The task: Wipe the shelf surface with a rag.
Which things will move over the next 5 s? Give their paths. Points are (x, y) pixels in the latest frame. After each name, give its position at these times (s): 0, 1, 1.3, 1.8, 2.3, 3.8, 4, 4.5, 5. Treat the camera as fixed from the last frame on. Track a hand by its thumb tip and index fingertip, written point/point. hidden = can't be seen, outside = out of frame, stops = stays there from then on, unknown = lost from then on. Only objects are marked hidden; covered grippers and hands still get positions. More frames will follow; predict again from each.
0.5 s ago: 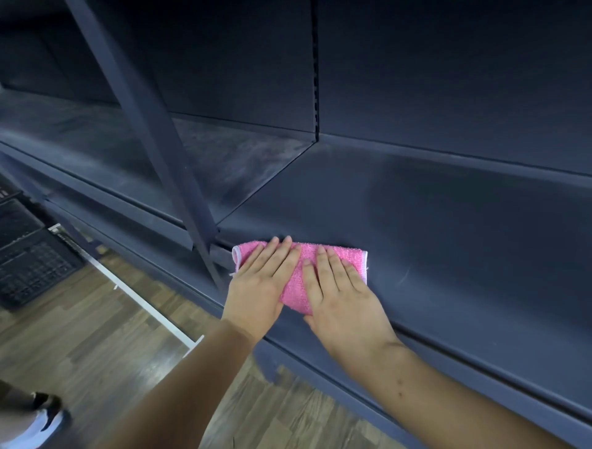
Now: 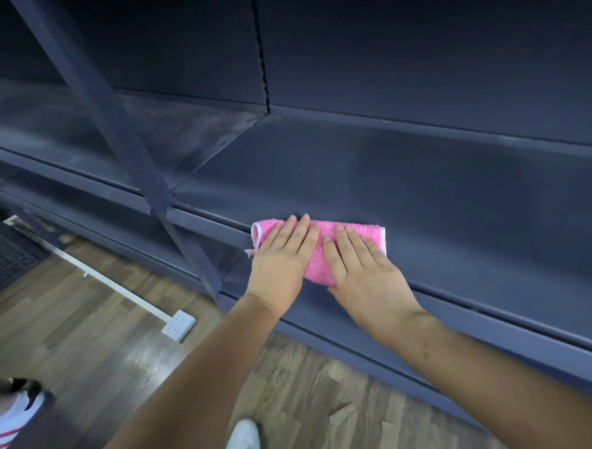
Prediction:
pink rag with white trim: (318, 248) (572, 334) outside outside outside outside outside outside outside
left hand: (284, 283)/(305, 242) (555, 341)/(544, 322) outside outside outside outside outside outside unknown
right hand: (328, 300)/(332, 253) outside outside outside outside outside outside outside unknown

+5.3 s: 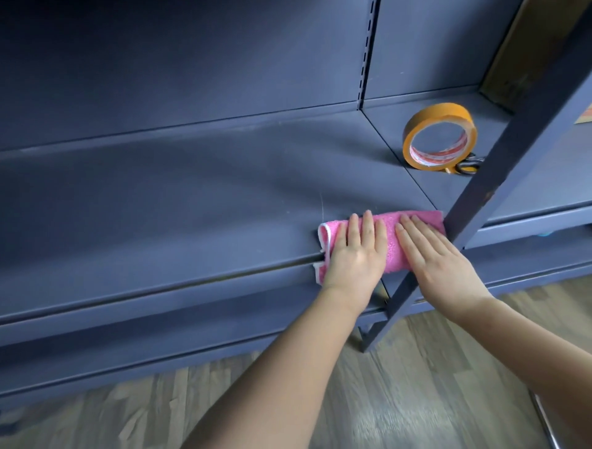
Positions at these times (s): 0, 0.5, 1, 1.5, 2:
pink rag with white trim: (384, 244) (382, 264) hidden outside outside
left hand: (357, 256)/(373, 228) (367, 342)/(374, 301) unknown
right hand: (427, 254)/(409, 229) (504, 312)/(432, 250) unknown

